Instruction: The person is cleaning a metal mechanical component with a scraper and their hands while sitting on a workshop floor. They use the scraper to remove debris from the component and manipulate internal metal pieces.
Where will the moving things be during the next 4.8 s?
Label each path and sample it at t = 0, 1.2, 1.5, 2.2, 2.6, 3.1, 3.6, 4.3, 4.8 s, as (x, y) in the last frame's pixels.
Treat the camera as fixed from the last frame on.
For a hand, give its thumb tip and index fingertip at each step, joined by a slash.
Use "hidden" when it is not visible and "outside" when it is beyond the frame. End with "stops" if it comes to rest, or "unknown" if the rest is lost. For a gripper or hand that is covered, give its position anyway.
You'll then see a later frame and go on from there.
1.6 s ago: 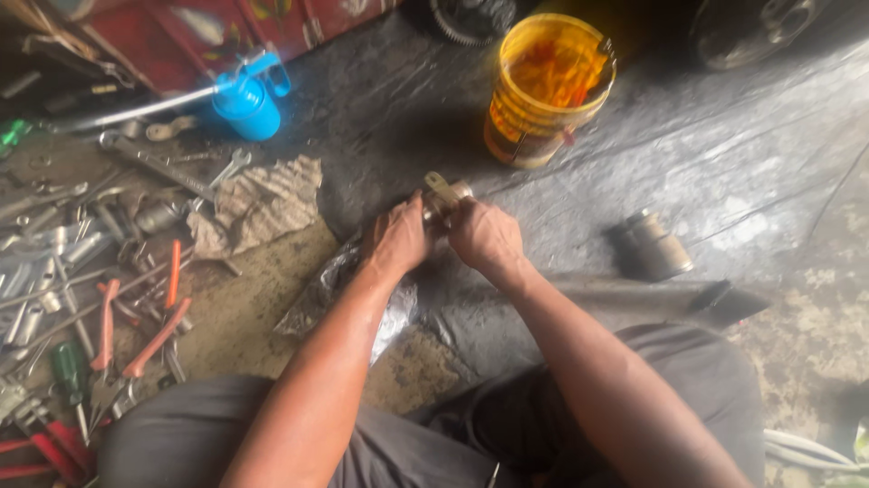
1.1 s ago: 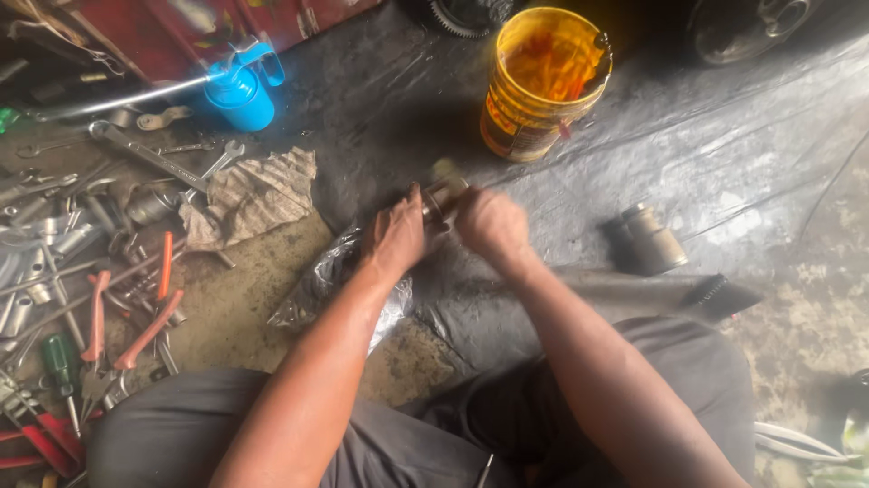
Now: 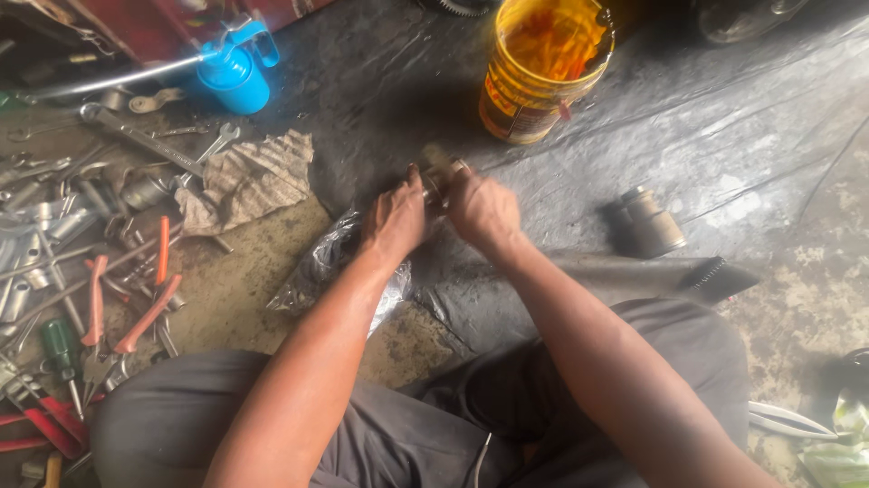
flat metal scraper blade: (440, 165) (452, 156) (439, 167) (455, 158) (441, 167) (463, 155) (458, 153) (447, 161) (442, 169)
left hand: (431, 215)/(405, 162) (425, 209)/(408, 158) (426, 208)/(409, 156) (425, 206)/(408, 158) (435, 209)/(408, 157) (442, 205)/(408, 166) (442, 202)/(418, 187) (448, 200)/(419, 187) (437, 195)/(419, 181)

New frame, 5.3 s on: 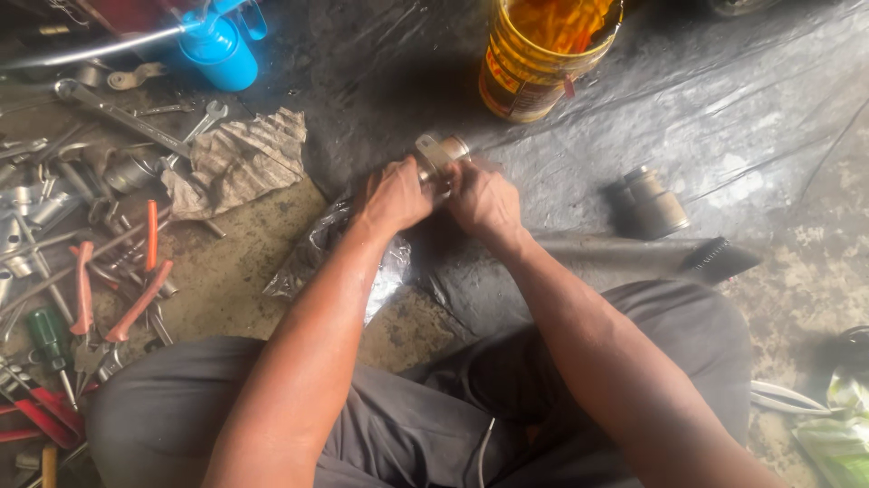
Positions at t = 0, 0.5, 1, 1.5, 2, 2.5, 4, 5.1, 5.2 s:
flat metal scraper blade: (434, 155) (446, 143) (435, 154) (466, 138) (463, 137) (443, 142) (447, 143) (513, 206) (513, 206)
left hand: (436, 183)/(412, 174) (445, 191)/(413, 166) (441, 191)/(418, 174) (451, 194)/(420, 175) (442, 192)/(417, 176) (428, 179)/(419, 173) (446, 187)/(419, 167) (441, 187)/(414, 173) (432, 188)/(414, 166)
right hand: (458, 164)/(462, 173) (469, 161)/(474, 166) (463, 170)/(460, 178) (479, 154)/(484, 164) (468, 160)/(478, 160) (457, 163)/(464, 176) (481, 180)/(468, 133) (453, 156)/(454, 133) (451, 143)/(444, 121)

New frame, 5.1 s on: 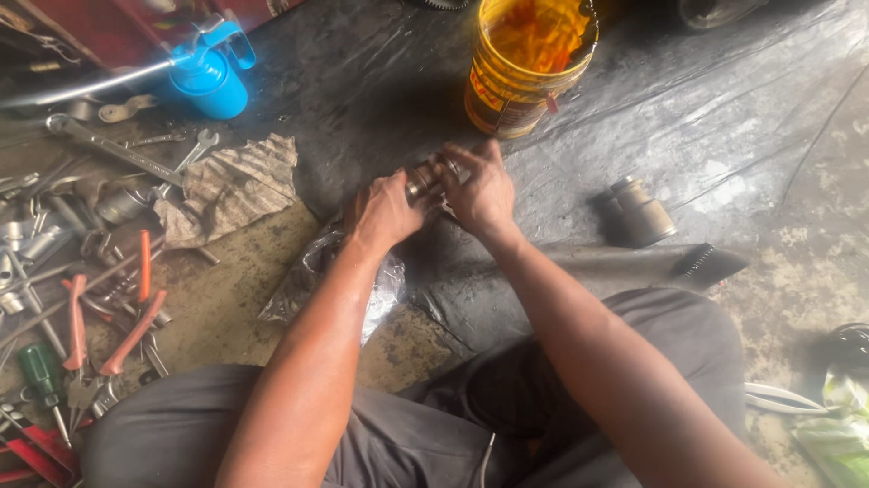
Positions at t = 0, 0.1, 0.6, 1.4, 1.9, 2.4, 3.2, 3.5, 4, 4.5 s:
cylindrical metal sleeve: (433, 178) (432, 178) (426, 188) (418, 144) (326, 139) (457, 113) (418, 159) (437, 171) (407, 145) (408, 154)
dirty beige rag: (230, 188) (230, 188) (230, 188) (230, 188) (253, 188) (516, 109) (444, 143) (458, 196) (458, 124) (441, 138)
left hand: (437, 198)/(409, 185) (427, 199)/(409, 178) (419, 192)/(411, 183) (428, 169)/(394, 134) (335, 166)/(306, 142) (437, 143)/(416, 99) (380, 150)/(396, 157) (417, 159)/(423, 169) (391, 126)/(400, 136) (398, 133)/(400, 141)
right hand: (446, 168)/(448, 145) (444, 155)/(437, 133) (425, 193)/(436, 135) (416, 256)/(414, 242) (492, 224)/(503, 200) (513, 101)/(484, 120) (439, 158)/(437, 122) (458, 150)/(464, 156) (461, 158)/(451, 116) (451, 171)/(438, 141)

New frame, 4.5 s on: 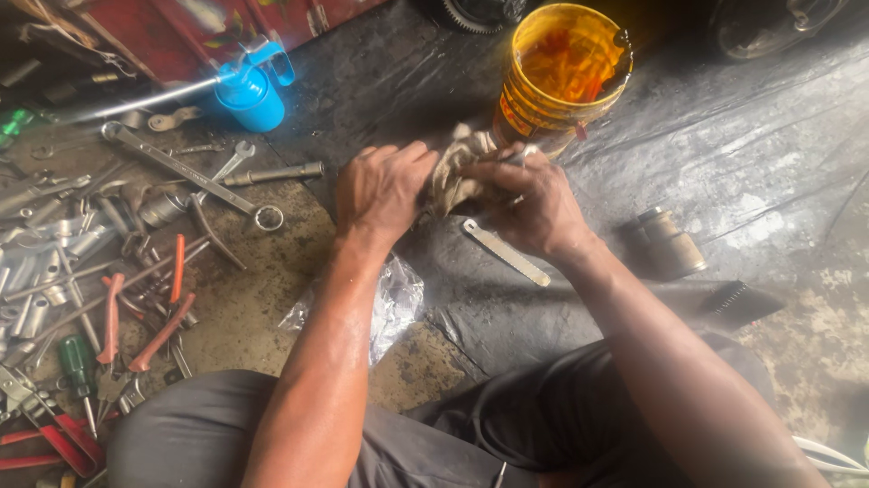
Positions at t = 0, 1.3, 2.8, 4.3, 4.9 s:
cylindrical metal sleeve: (432, 183) (444, 210) (444, 212) (449, 205) (450, 200)
dirty beige rag: (464, 169) (434, 335) stops
small brown sandpaper piece: hidden (511, 188) (451, 201) (454, 223) (447, 223)
left hand: (423, 163)/(425, 170) (430, 237)/(413, 189) (415, 241)/(414, 190) (424, 230)/(419, 187) (427, 226)/(416, 185)
right hand: (473, 202)/(462, 173) (494, 190)/(501, 179) (470, 206)/(461, 208) (471, 221)/(453, 197) (472, 228)/(451, 208)

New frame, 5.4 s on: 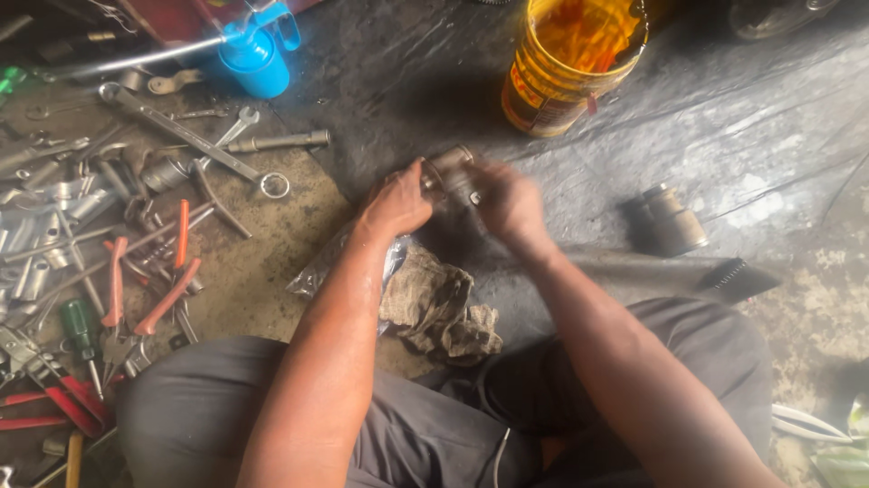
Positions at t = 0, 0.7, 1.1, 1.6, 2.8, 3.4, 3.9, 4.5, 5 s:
small brown sandpaper piece: (462, 179) (449, 177) (449, 177) (454, 170) (474, 157) (465, 172) (482, 157) (448, 175) (449, 184)
right hand: (485, 174)/(475, 151) (473, 176)/(462, 170) (469, 181)/(453, 164) (473, 171)/(461, 161) (478, 176)/(460, 166) (478, 173)/(463, 155) (484, 169)/(475, 153) (472, 179)/(463, 175) (476, 187)/(462, 182)

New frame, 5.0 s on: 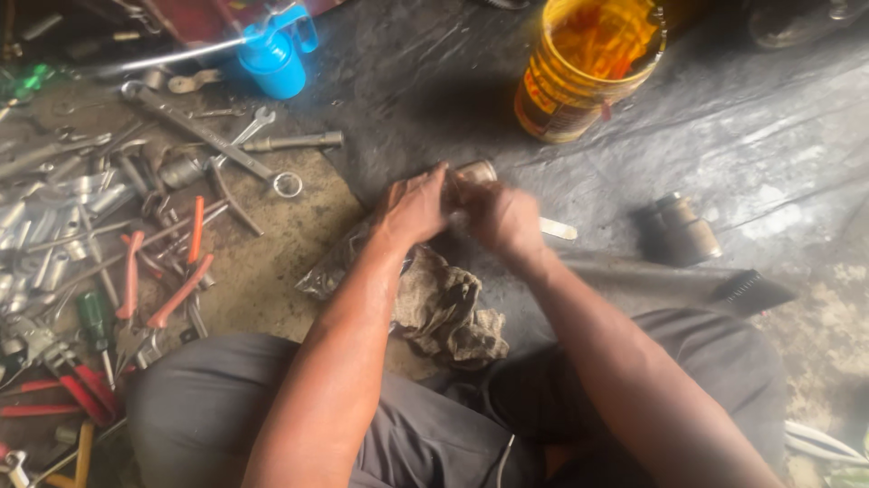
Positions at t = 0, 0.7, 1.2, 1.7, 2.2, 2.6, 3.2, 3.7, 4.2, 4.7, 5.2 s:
small brown sandpaper piece: (459, 188) (523, 162) (494, 169) (484, 172) (481, 168) (476, 190) (468, 189) (470, 190) (475, 177) (464, 185) (478, 172)
right hand: (486, 192)/(472, 187) (523, 158)/(529, 134) (496, 181)/(488, 166) (479, 166)/(483, 158) (481, 169)/(478, 164) (498, 176)/(475, 183) (477, 190)/(471, 182) (492, 182)/(471, 178) (495, 171)/(484, 166) (487, 170)/(477, 170) (495, 171)/(477, 162)

